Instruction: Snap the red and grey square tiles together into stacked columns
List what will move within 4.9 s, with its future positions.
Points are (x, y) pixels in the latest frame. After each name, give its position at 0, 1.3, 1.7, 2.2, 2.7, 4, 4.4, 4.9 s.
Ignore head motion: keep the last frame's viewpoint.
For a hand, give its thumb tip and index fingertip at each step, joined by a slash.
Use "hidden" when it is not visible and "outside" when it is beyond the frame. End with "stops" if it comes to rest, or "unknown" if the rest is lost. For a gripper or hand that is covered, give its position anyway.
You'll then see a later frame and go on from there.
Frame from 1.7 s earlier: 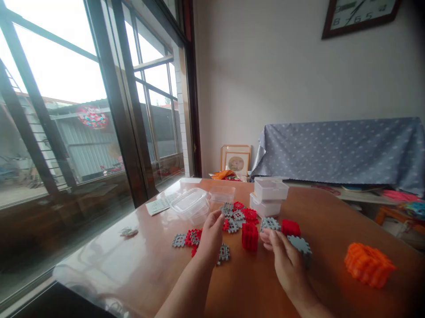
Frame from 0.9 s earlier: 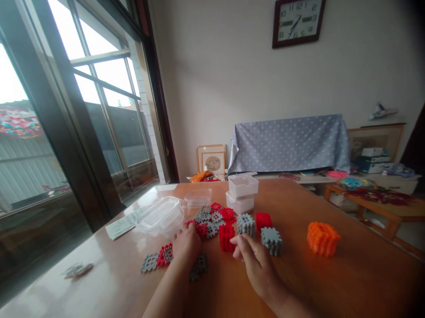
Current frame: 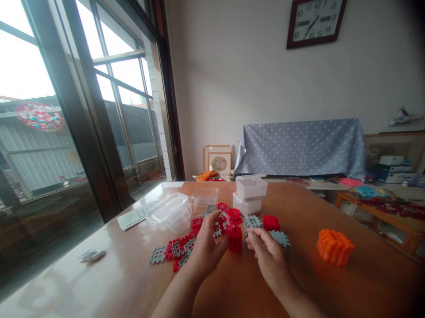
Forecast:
red lattice square tile: (221, 226) (230, 226) (232, 225) (233, 226) (233, 226) hidden hidden hidden
left hand: (224, 237)/(221, 214) (226, 234)/(227, 219) (227, 235)/(228, 220) (215, 226)/(216, 214) (207, 238)/(209, 224) (231, 236)/(235, 225) (220, 232)/(223, 227) (225, 236)/(233, 240)
right hand: (251, 233)/(246, 234) (256, 227)/(250, 234) (255, 227)/(251, 234) (255, 228)/(251, 234) (253, 230)/(249, 235) (253, 228)/(249, 234) (245, 236)/(242, 231) (242, 240)/(240, 234)

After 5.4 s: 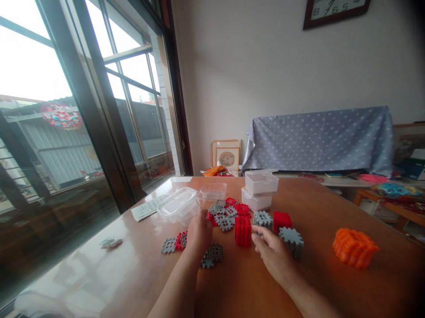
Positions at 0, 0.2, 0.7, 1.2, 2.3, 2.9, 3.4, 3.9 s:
red lattice square tile: hidden hidden hidden hidden hidden (216, 217) (228, 224) (237, 232)
left hand: (206, 220)/(210, 214) (206, 225)/(211, 220) (215, 228)/(215, 219) (215, 229)/(212, 217) (213, 226)/(212, 212) (215, 216)/(213, 211) (224, 219)/(222, 215) (230, 226)/(228, 221)
right hand: (253, 235)/(250, 228) (254, 235)/(251, 229) (255, 233)/(251, 228) (255, 233)/(251, 229) (256, 232)/(250, 231) (256, 232)/(250, 231) (255, 236)/(252, 229) (242, 247)/(242, 222)

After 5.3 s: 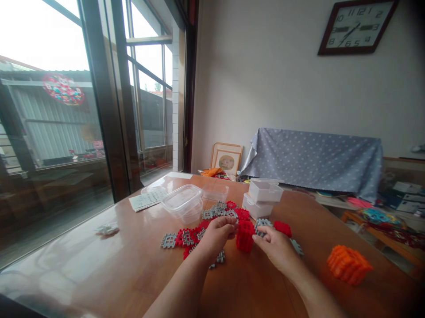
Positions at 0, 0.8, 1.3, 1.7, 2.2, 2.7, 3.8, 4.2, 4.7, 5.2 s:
solid red square tile: hidden hidden hidden hidden hidden hidden (246, 236) (284, 217) (286, 222) (284, 223)
left hand: (237, 228)/(239, 224) (227, 220)/(228, 215) (211, 230)/(211, 225) (211, 229)/(208, 222) (210, 227)/(213, 222) (216, 223)/(218, 222) (242, 230)/(238, 228) (232, 216)/(229, 218) stops
right hand: (254, 235)/(254, 230) (258, 234)/(256, 237) (253, 240)/(252, 248) (253, 240)/(252, 247) (253, 241)/(252, 248) (252, 241)/(251, 247) (251, 249)/(249, 230) (288, 225)/(287, 214) (290, 229)/(289, 220) (287, 230)/(286, 220)

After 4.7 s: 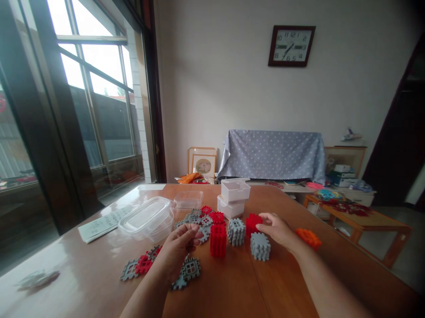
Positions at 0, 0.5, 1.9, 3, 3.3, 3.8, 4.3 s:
grey lattice square tile: hidden hidden (191, 270) (191, 270) (191, 270) (197, 260) (204, 248)
left hand: (198, 226)/(197, 230) (199, 226)/(197, 231) (188, 235)/(187, 232) (180, 238)/(185, 235) (190, 263)/(196, 254) (191, 264)/(197, 263) (206, 239)/(204, 237)
right hand: (258, 225)/(258, 217) (257, 226)/(256, 217) (218, 271)/(228, 281) (214, 305)/(226, 308) (215, 301)/(227, 304) (217, 298)/(224, 302) (220, 257)/(222, 270)

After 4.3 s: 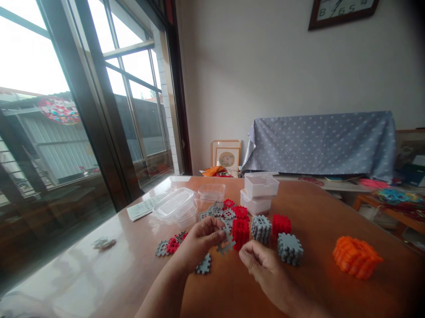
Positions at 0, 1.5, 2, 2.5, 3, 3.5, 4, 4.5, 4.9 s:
grey lattice square tile: (224, 240) (265, 216) (264, 217) (263, 219) (263, 219) (263, 219) (263, 219) hidden hidden
grey lattice square tile: hidden hidden hidden hidden (210, 238) (226, 237) (252, 237) (270, 226) (270, 218)
left hand: (226, 232)/(225, 230) (261, 224)/(260, 209) (263, 226)/(261, 212) (254, 217)/(255, 209) (208, 242)/(212, 232) (208, 233)/(210, 234) (248, 229)/(246, 232) (257, 241)/(255, 222) (260, 226)/(257, 214)
right hand: (242, 252)/(244, 265) (306, 214)/(297, 218) (306, 213)/(300, 218) (305, 214)/(298, 219) (287, 219)/(281, 224) (285, 220)/(280, 225) (267, 234)/(260, 242) (276, 226)/(277, 241) (295, 215)/(284, 219)

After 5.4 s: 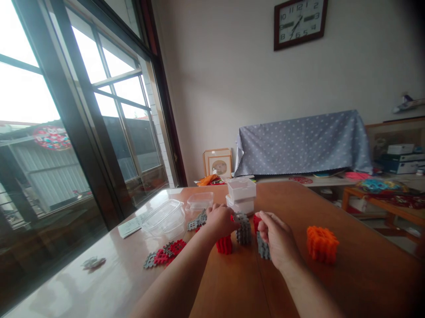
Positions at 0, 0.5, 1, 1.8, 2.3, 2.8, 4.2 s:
grey lattice square tile: hidden hidden hidden (207, 217) (238, 219) (242, 231) (241, 218)
left hand: (239, 226)/(236, 218) (241, 228)/(236, 218) (205, 224)/(206, 217) (208, 224)/(207, 209) (241, 238)/(235, 215) (230, 243)/(240, 223) (241, 228)/(235, 221)
right hand: (260, 213)/(258, 218) (262, 211)/(261, 219) (250, 217)/(249, 226) (247, 218)/(246, 226) (246, 219)/(240, 224) (244, 219)/(241, 225) (261, 210)/(260, 216)

